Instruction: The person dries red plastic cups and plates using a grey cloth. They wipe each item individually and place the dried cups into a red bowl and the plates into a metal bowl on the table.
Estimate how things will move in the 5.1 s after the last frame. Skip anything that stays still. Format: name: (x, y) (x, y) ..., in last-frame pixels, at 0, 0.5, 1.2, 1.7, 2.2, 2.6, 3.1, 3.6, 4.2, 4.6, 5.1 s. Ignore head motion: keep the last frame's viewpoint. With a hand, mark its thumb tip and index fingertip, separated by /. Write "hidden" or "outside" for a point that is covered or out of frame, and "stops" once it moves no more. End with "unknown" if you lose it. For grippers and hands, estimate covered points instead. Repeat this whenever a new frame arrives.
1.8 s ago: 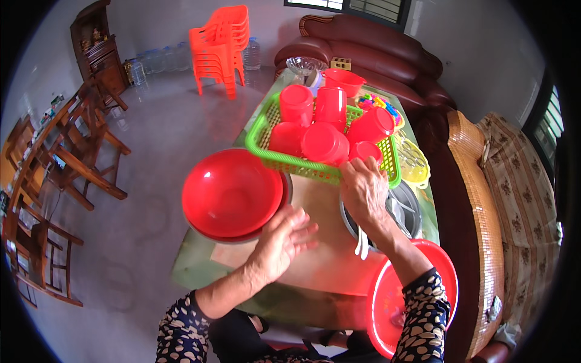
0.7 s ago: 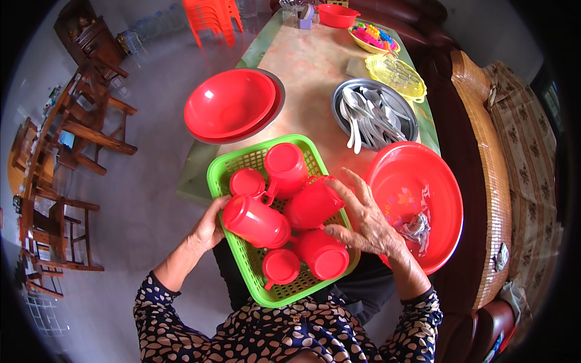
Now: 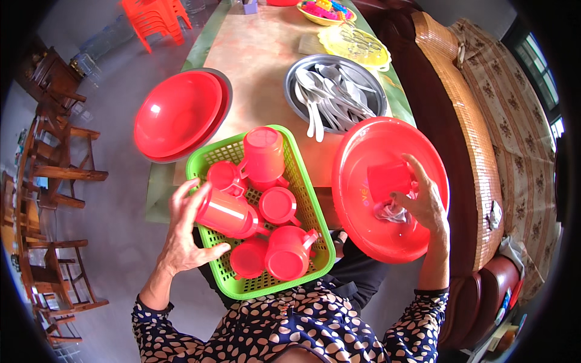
red plastic cup: (389, 181) (390, 159) (390, 159) (390, 159) (390, 159) (390, 159) (390, 159) hidden hidden hidden hidden
red plastic cup: (225, 213) (207, 212) (373, 198) stops
red plastic cup: (263, 153) (263, 155) (412, 168) (407, 178) hidden hidden hidden hidden hidden hidden hidden
red plastic cup: (288, 253) (288, 253) (288, 253) (288, 252) (426, 168) (416, 152) (409, 170) hidden hidden hidden hidden
red plastic cup: (224, 178) (224, 178) (224, 178) (224, 178) (224, 178) (224, 178) (224, 178) (224, 178) (224, 178) (224, 178) (251, 180)
red plastic cup: (278, 205) (278, 205) (278, 205) (278, 205) (278, 205) (278, 205) (272, 202) (440, 163) (435, 169) (432, 173) (432, 173)
red plastic cup: hidden (244, 220) (244, 220) (244, 220) (244, 220) (232, 216) (216, 208) (354, 118) (387, 138) (382, 138) (382, 138)
red plastic cup: (249, 259) (249, 259) (249, 259) (249, 259) (253, 256) (241, 257) (222, 251) (374, 153) (404, 192) stops
red plastic cup: hidden hidden hidden hidden (290, 245) (290, 245) (290, 245) (290, 245) (290, 245) (290, 245) (279, 236)
left hand: (227, 246)/(207, 186) (213, 238)/(207, 185) (384, 167)/(380, 119) (238, 247)/(256, 196) (250, 275)/(258, 238) (238, 278)/(242, 238) (214, 274)/(218, 227) (369, 177)/(362, 127) (395, 171)/(390, 107) (283, 162)/(285, 141) (272, 184)/(259, 142)
right hand: (393, 198)/(404, 156) (259, 166)/(255, 126) (419, 157)/(427, 147) (308, 282)/(280, 255) (420, 174)/(444, 143) (411, 155)/(434, 129) (270, 213)/(267, 174) (443, 167)/(456, 143) (431, 171)/(452, 143) (387, 213)/(397, 185) (279, 249)/(268, 237)

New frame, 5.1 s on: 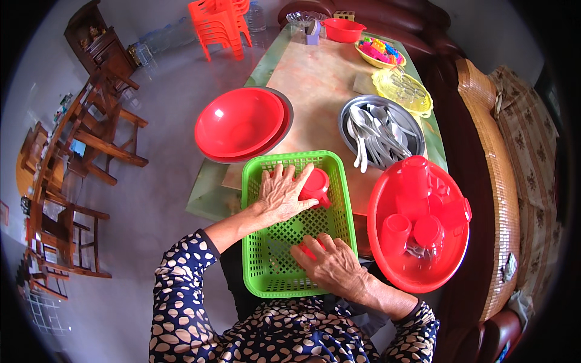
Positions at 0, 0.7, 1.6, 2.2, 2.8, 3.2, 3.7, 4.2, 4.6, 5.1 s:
green plastic basket: (298, 227) (298, 227) (298, 227) (296, 226) (290, 233) (293, 223) (291, 112) (291, 91) stops
stack of red and grey bowls: (241, 123) (241, 123) (241, 123) (241, 123) (244, 124) (207, 141) (178, 178) (266, 202) (282, 196) (285, 190)
red plastic cup: (305, 196) (352, 206) (396, 230) stops
red plastic cup: (314, 185) (370, 168) (405, 178) (403, 183) stops
red plastic cup: (310, 251) (457, 200) (448, 188) (450, 202) stops
left hand: (312, 205)/(308, 166) (364, 168)/(353, 152) (395, 195)/(385, 154) (246, 223)/(238, 211) (229, 148)/(229, 147) (185, 171)/(185, 162) (158, 212)/(154, 200) (218, 226)/(217, 207) (233, 210)/(236, 197) (332, 225)/(343, 212)
right hand: (308, 263)/(300, 249) (462, 217)/(481, 197) (451, 188)/(466, 166) (330, 294)/(325, 277) (324, 297)/(319, 289) (319, 291)/(316, 283) (302, 153)/(298, 137) (325, 227)/(319, 207) (432, 266)/(436, 257) (410, 259)/(411, 244)

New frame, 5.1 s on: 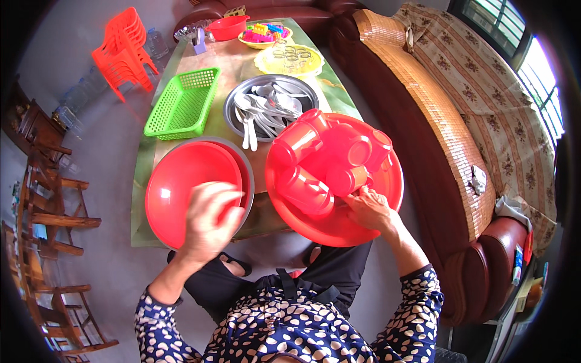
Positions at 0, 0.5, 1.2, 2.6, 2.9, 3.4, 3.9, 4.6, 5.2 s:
grey cloth: hidden hidden (363, 205) (359, 151) (343, 197) (354, 192) (329, 130) (348, 147) (344, 190)
red plastic cup: (297, 143) (297, 143) (317, 163) (327, 158) (306, 145) (312, 149) (309, 142) (324, 154) (325, 163)
left hand: (235, 209)/(236, 193) (302, 207)/(316, 175) (330, 179)/(298, 144) (307, 138)/(320, 137) (292, 124)/(304, 129) (306, 127)/(305, 122) (320, 129)/(306, 118) (334, 164)/(336, 122) (335, 165)/(324, 128)
right hand: (351, 213)/(346, 198) (348, 220)/(347, 216) (364, 210)/(354, 200) (362, 158)/(349, 154) (344, 199)/(343, 196) (361, 197)/(359, 175) (335, 144)/(323, 117) (352, 148)/(352, 129) (341, 181)/(333, 159)

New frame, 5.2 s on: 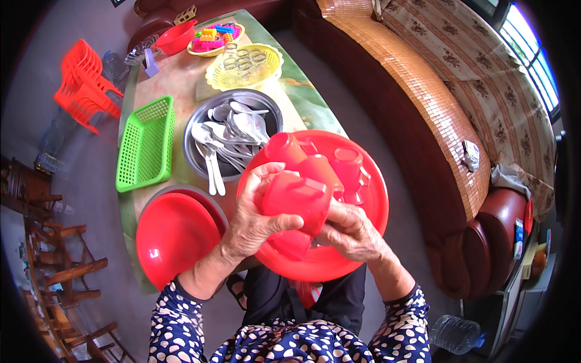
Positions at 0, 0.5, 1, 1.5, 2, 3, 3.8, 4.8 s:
grey cloth: (324, 216) (327, 230) (337, 217) (327, 214) (330, 218) hidden hidden (340, 232)
red plastic cup: (296, 203) (275, 214) (283, 207) (280, 196) (284, 202) (330, 229) (324, 230) (169, 234)
left hand: (303, 222)/(287, 169) (278, 222)/(268, 182) (295, 211)/(276, 175) (282, 199)/(281, 175) (277, 208)/(282, 181) (323, 250)/(312, 215) (330, 247)/(307, 201) (170, 233)/(148, 222)
right hand: (313, 232)/(301, 210) (331, 238)/(333, 227) (344, 232)/(339, 217) (339, 229)/(333, 221) (339, 229)/(332, 222) (350, 229)/(351, 219) (354, 224)/(347, 220) (352, 231)/(352, 216)

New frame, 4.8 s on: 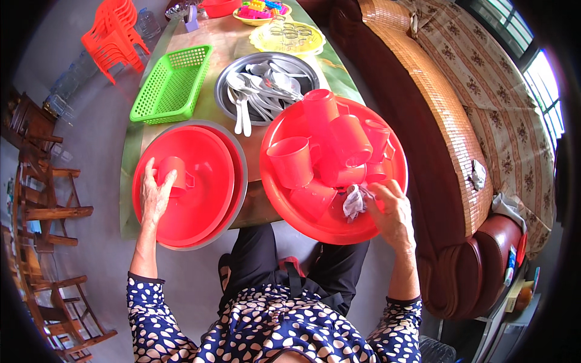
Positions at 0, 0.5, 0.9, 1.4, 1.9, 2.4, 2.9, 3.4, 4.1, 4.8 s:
grey cloth: (355, 201) (345, 192) (338, 180) (322, 156) (317, 155) (329, 153) (334, 157) (335, 155) (342, 202) (333, 168)
red plastic cup: (291, 162) (291, 162) (295, 158) (296, 150) (297, 154) (307, 131) (313, 141) (303, 160) (307, 158) (314, 158)
left hand: (173, 172)/(152, 158) (290, 181)/(290, 147) (299, 164)/(290, 146) (312, 166)/(312, 156) (313, 162)/(312, 162) (294, 142)/(309, 134) (283, 142)/(307, 134) (285, 156)/(296, 146) (295, 162)/(299, 151) (316, 169)/(322, 157)
right hand: (368, 202)/(370, 186) (343, 209)/(344, 205) (339, 205)/(342, 199) (333, 176)/(333, 150) (328, 172)/(321, 152) (330, 170)/(334, 150) (327, 168)/(337, 152) (341, 170)/(343, 150) (340, 206)/(342, 200) (339, 189)/(338, 171)

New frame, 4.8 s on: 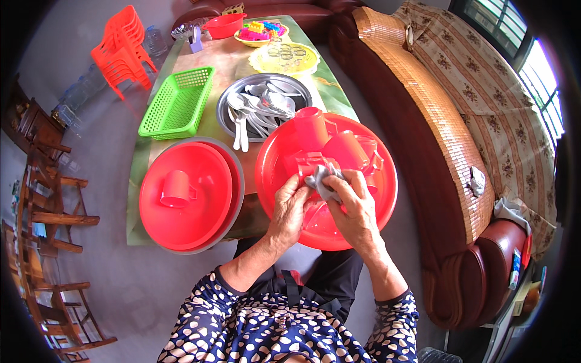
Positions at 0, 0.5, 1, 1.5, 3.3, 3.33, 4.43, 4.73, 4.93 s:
grey cloth: (324, 180) (349, 202) (343, 187) (347, 212) stops
red plastic cup: (307, 171) (314, 180) (320, 195) (328, 196) (302, 184) (301, 184) (199, 183) (194, 181) (194, 181)
red plastic cup: (346, 152) (346, 152) (346, 152) (346, 152) (365, 166) (365, 167) (359, 178) stops
left hand: (309, 180)/(314, 170) (311, 178)/(306, 166) (322, 222)/(319, 201) (322, 222)/(334, 163) (308, 204)/(287, 158) (309, 204)/(286, 158) (209, 179)/(193, 158) (205, 156)/(184, 141) (260, 164)/(245, 137)
right hand: (330, 199)/(328, 182) (357, 207)/(348, 197) (352, 198)/(343, 186) (342, 220)/(346, 185) (368, 191)/(384, 154) (369, 193)/(384, 156) (379, 187)/(394, 166) (379, 188)/(394, 169) (372, 193)/(386, 168)

